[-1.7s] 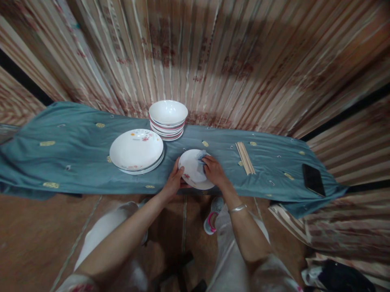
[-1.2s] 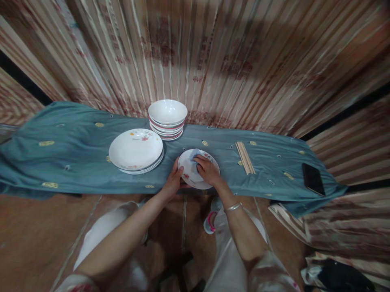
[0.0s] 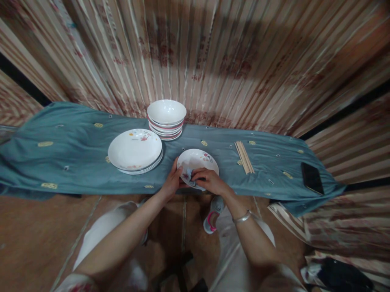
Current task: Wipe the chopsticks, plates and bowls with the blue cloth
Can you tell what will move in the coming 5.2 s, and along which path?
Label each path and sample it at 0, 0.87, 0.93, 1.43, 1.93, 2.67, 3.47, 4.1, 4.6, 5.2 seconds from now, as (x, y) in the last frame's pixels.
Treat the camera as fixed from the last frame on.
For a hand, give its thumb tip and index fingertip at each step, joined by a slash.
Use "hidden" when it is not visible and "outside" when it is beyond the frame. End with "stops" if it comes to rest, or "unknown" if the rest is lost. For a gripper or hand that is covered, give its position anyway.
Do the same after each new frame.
small white floral bowl: (197, 169) (196, 168) (196, 168) (197, 167) (198, 163) (204, 152) (214, 157) (208, 153) (207, 157) (206, 158)
blue cloth: (190, 178) (200, 163) (200, 162) (190, 158) (197, 166) (231, 157) (229, 154) (226, 151) (227, 143) (206, 137)
left hand: (184, 166)/(179, 158) (184, 164)/(179, 156) (184, 164)/(179, 156) (182, 161)/(179, 155) (185, 157)/(181, 152) (192, 153)/(184, 146) (208, 169)/(202, 148) (211, 171)/(217, 165) (201, 155)/(203, 156) (201, 155)/(201, 146)
right hand: (196, 182)/(190, 183) (205, 169)/(199, 169) (204, 168)/(199, 167) (191, 166)/(186, 161) (202, 168)/(198, 170) (233, 154)/(233, 152) (232, 152)/(227, 153) (227, 148)/(222, 146) (225, 148)/(226, 140) (206, 145)/(205, 134)

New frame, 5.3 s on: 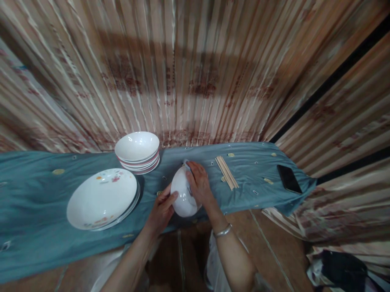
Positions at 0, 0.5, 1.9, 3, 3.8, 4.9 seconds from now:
blue cloth: (187, 172) (191, 179) (182, 192) (163, 181) (173, 174) (192, 188)
left hand: (180, 192)/(181, 178) (172, 188)/(172, 180) (165, 190)/(170, 184) (160, 188)/(168, 183) (166, 188)/(172, 182) (166, 189)/(171, 185)
right hand: (189, 173)/(185, 163) (192, 177)/(192, 169) (187, 211)/(180, 196) (162, 199)/(158, 189) (173, 181)/(171, 174) (196, 185)/(193, 178)

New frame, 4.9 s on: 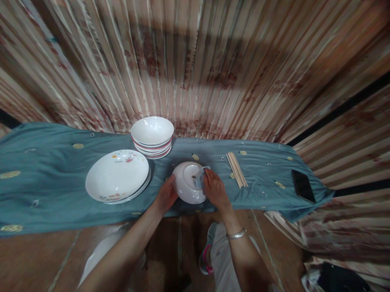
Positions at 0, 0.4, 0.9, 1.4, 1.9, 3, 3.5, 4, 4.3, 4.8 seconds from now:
blue cloth: (200, 178) (202, 183) (200, 187) (195, 195) (189, 189) (191, 171) (196, 181) (190, 183) (184, 182) (182, 173)
right hand: (205, 177)/(202, 170) (207, 184)/(205, 176) (205, 191)/(203, 181) (202, 200)/(195, 187) (194, 200)/(187, 186) (189, 180)/(190, 170) (194, 186)/(195, 177) (192, 196)/(187, 184) (188, 195)/(181, 181) (183, 177)/(181, 167)

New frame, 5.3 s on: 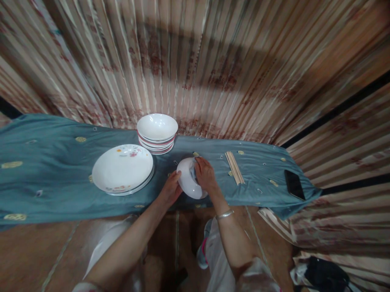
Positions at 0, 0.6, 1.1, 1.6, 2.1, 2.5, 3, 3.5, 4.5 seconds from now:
blue cloth: (194, 170) (201, 175) (202, 186) (192, 198) (188, 189) (182, 181) (184, 169) (197, 161) (211, 170)
left hand: (184, 171)/(185, 171) (184, 170)/(184, 170) (183, 171)/(183, 169) (183, 170)/(184, 169) (188, 171)/(187, 169) (190, 180)/(187, 174) (193, 182)/(191, 172) (192, 180)/(191, 171) (188, 174)/(187, 168)
right hand: (197, 164)/(194, 158) (205, 172)/(205, 166) (207, 185)/(207, 179) (193, 194)/(192, 185) (192, 185)/(189, 174) (187, 184)/(182, 170) (183, 164)/(178, 162) (197, 154)/(192, 155) (211, 165)/(209, 169)

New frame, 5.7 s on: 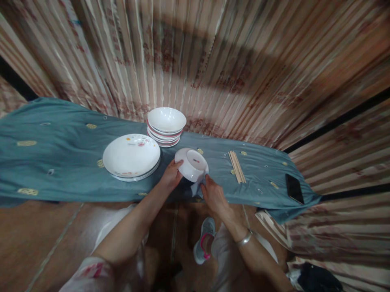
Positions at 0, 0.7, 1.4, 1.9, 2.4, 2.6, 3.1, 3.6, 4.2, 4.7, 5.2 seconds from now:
small white floral bowl: (191, 165) (192, 165) (194, 163) (193, 164) (197, 157) (195, 158) (197, 169) stops
blue cloth: (197, 187) (182, 184) (182, 176) (192, 165) (207, 164) (218, 163) (219, 166) (217, 168) (209, 159) (197, 154) (181, 164)
left hand: (183, 160)/(184, 155) (175, 157)/(186, 154) (180, 155)/(189, 158) (190, 163)/(188, 158) (197, 170)/(197, 163) (196, 174)/(199, 169) (191, 188)/(202, 186) (191, 178)/(191, 163) (183, 176)/(183, 162) (184, 174)/(184, 163) (176, 165)/(179, 164)
right hand: (202, 184)/(203, 175) (186, 182)/(183, 173) (184, 172)/(181, 165) (195, 162)/(193, 155) (210, 162)/(207, 157) (221, 160)/(218, 158) (223, 167)/(220, 161) (220, 169)/(218, 162) (211, 159)/(206, 157) (199, 158)/(194, 151) (187, 167)/(178, 162)

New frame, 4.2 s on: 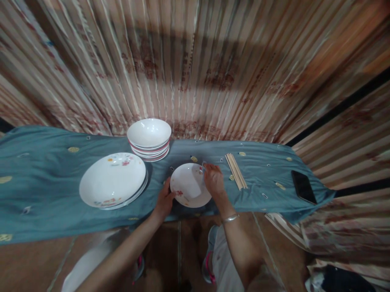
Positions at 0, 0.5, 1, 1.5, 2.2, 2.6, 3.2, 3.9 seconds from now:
blue cloth: (204, 168) (190, 165) (173, 178) (176, 199) (208, 194) (210, 179) (203, 169) (192, 163)
left hand: (176, 193)/(175, 176) (176, 192)/(176, 177) (167, 181)/(171, 179) (172, 182)/(175, 179) (175, 188)/(174, 178) stops
right hand: (206, 168)/(201, 166) (193, 168)/(187, 161) (179, 182)/(169, 178) (184, 202)/(173, 204) (213, 201)/(205, 204) (215, 185)/(206, 184) (207, 172)/(200, 168) (194, 171)/(186, 163)

